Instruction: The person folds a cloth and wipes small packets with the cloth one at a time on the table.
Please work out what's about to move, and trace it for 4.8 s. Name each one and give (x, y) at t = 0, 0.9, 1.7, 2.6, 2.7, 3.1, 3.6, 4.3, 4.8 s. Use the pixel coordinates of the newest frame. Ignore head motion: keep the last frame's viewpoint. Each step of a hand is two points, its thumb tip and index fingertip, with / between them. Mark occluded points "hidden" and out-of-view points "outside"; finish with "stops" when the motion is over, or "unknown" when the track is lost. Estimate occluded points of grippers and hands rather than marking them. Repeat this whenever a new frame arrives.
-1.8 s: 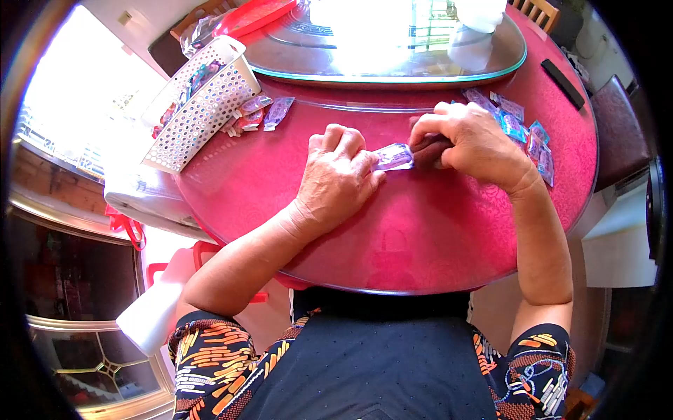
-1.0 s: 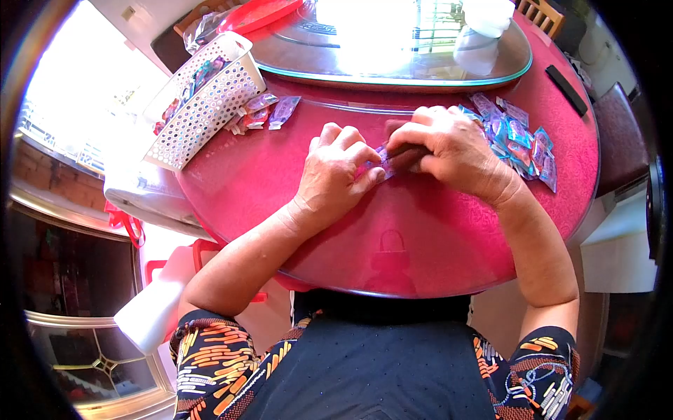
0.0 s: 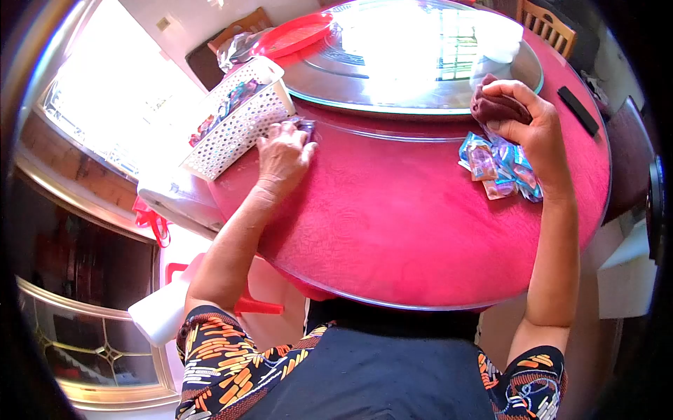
folded brown cloth: (496, 107) (488, 135) (446, 178) (456, 192) (460, 171) (464, 157) (457, 163) (445, 187) (430, 197)
blue jelly packet: (466, 150) (467, 153) (413, 200) (420, 205) (423, 204) (434, 189) (440, 200) (419, 204) (410, 210)
left hand: (313, 147)/(303, 137) (450, 194)/(454, 167) (391, 256)/(394, 218) (394, 220)/(387, 210) (402, 214)/(398, 197) (415, 212)/(439, 204) (409, 224)/(424, 205) (396, 238)/(409, 216) (401, 240)/(409, 214)
right hand: (488, 119)/(483, 93) (484, 142)/(473, 117) (443, 188)/(435, 178) (465, 204)/(446, 193) (470, 188)/(450, 172) (465, 178)/(451, 156) (465, 185)/(444, 163) (450, 193)/(439, 188) (440, 199)/(424, 196)

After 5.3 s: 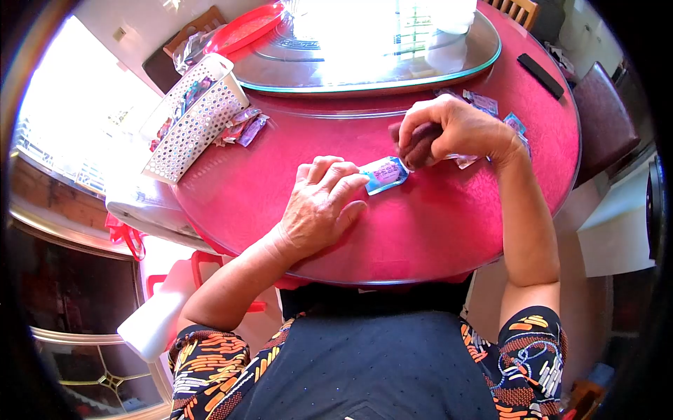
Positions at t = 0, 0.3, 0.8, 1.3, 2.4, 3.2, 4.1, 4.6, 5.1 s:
folded brown cloth: (419, 144) (417, 125) (428, 119) (369, 180) (416, 173) (391, 145) (404, 156) (388, 147) (385, 153)
blue jelly packet: (384, 174) (388, 172) (376, 187) hidden (364, 176) (371, 184) (382, 171) (380, 171) (369, 168)
left hand: (361, 207)/(365, 181) (364, 195)/(375, 178) (352, 172)/(355, 167) (351, 196)/(353, 175) (344, 184)/(348, 162) (357, 197)/(365, 180) (354, 175)/(360, 165) (354, 174)/(357, 165) (356, 174)/(355, 166)
right hand: (434, 162)/(405, 148) (429, 147)/(403, 125) (429, 142)/(410, 116) (382, 190)/(357, 172) (436, 183)/(406, 174) (394, 154)/(386, 139) (414, 159)/(396, 149) (397, 160)/(377, 147) (394, 164)/(375, 148)

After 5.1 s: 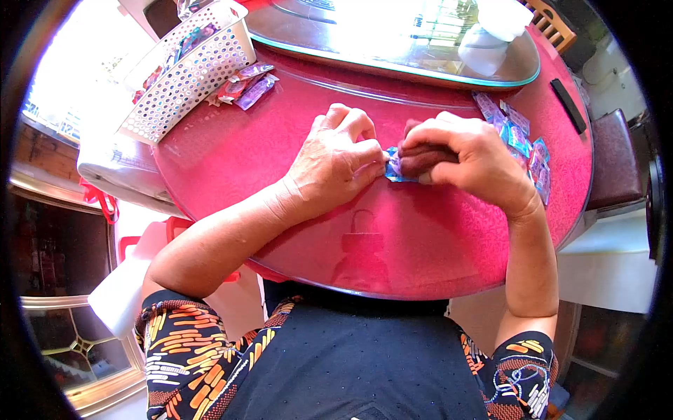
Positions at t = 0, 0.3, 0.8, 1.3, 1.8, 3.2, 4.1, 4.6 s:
folded brown cloth: (423, 155) (452, 138) (484, 106) (502, 100) (499, 100) (430, 150) (430, 138) (443, 148)
blue jelly packet: (397, 166) (399, 159) (342, 97) (272, 73) (267, 83) stops
orange jelly packet: (471, 155) (471, 155) (471, 155) (471, 155) (461, 155) (393, 150) (393, 159) (385, 164)
left hand: (377, 168)/(379, 159) (380, 172)/(374, 155) (371, 150)/(349, 107) (308, 106)/(288, 76) (428, 194)/(440, 160) (367, 187)/(373, 158) (369, 182)/(370, 160) (366, 181)/(376, 156)
right hand: (430, 170)/(413, 147) (460, 152)/(445, 125) (477, 123)/(472, 90) (489, 111)/(488, 80) (486, 107)/(485, 84) (436, 157)/(419, 148) (433, 147)/(417, 125) (446, 170)/(425, 143)

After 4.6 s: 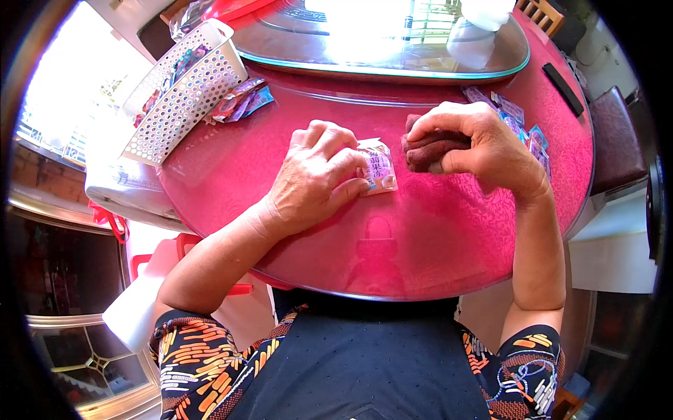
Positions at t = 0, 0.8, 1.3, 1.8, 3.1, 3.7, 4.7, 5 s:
folded brown cloth: (431, 147) (414, 147) (386, 160) (396, 176) (445, 153) (427, 178) (444, 138) (424, 129)
orange jelly packet: (377, 168) (382, 177) (370, 185) (371, 181) (395, 174) (389, 174) (386, 175) (381, 170)
left hand: (360, 186)/(367, 161) (368, 193)/(365, 172) (361, 185)/(362, 164) (364, 184)/(361, 167) (366, 198)/(370, 178) (361, 194)/(367, 181) (349, 164)/(349, 163) (359, 169)/(361, 151)
right hand: (436, 168)/(411, 144) (419, 158)/(402, 136) (397, 175)/(376, 148) (399, 192)/(384, 175) (457, 172)/(438, 145) (434, 184)/(414, 171) (452, 160)/(432, 130) (421, 145)/(409, 118)

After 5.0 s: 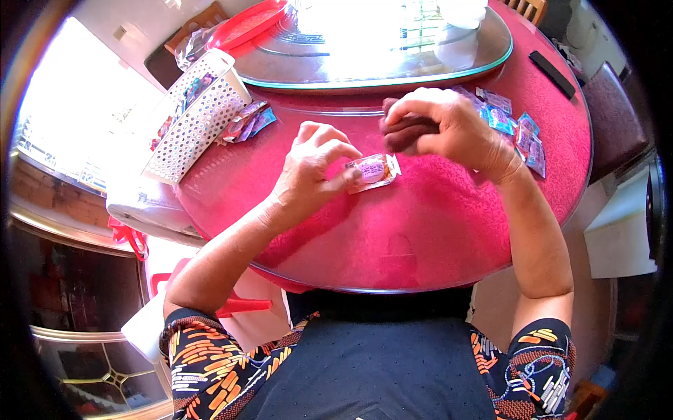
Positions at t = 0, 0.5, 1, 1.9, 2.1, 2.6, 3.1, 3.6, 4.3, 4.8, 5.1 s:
folded brown cloth: (406, 129) (384, 151) (418, 137) (421, 144) (413, 140) (397, 172) (408, 182) (385, 157) (409, 162) (423, 186) (396, 168)
orange jelly packet: (372, 171) (368, 173) (388, 165) (373, 179) (384, 181) (378, 183) (369, 182) (373, 185) (375, 183) stops
left hand: (354, 173)/(354, 156) (364, 184)/(360, 162) (365, 177)/(361, 162) (363, 207)/(356, 180) (362, 189)/(366, 173) (357, 190)/(355, 176) stops
right hand: (406, 144)/(391, 121) (389, 162)/(376, 148) (420, 153)/(405, 133) (424, 157)/(411, 137) (415, 151)/(400, 134) (399, 180)/(385, 163) (419, 190)/(402, 181) (389, 174)/(369, 161) (424, 169)/(398, 153) (429, 199)/(411, 187) (413, 178)/(390, 157)

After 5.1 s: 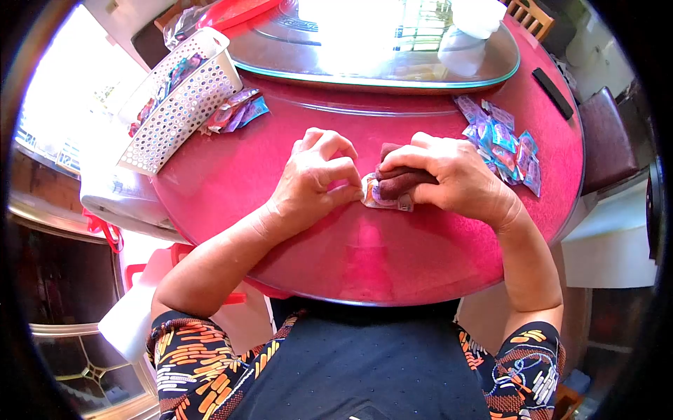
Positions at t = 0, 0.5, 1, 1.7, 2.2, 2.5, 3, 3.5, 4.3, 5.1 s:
folded brown cloth: (401, 178) (409, 177) (441, 146) (525, 93) (510, 99) (443, 139) (410, 159) (400, 169) (408, 188) (407, 175)
orange jelly packet: (383, 194) (386, 193) (387, 177) (245, 129) stops
orange jelly packet: hidden hidden hidden (487, 176) (472, 173) (403, 176) (380, 175) (375, 174) (377, 184) (389, 202)
left hand: (355, 195)/(353, 184) (356, 193)/(354, 184) (374, 218)/(391, 192) (330, 149)/(327, 118) (439, 221)/(455, 179) (374, 204)/(370, 187) (367, 194)/(373, 177) (366, 192)/(375, 176) (364, 188)/(373, 170) (364, 208)/(360, 193)
right hand: (417, 190)/(396, 167) (417, 190)/(400, 167) (439, 160)/(432, 137) (518, 83)/(524, 66) (499, 90)/(504, 71) (435, 158)/(426, 128) (410, 171)/(399, 154) (407, 181)/(390, 170) (419, 199)/(398, 181) (411, 185)/(395, 169)

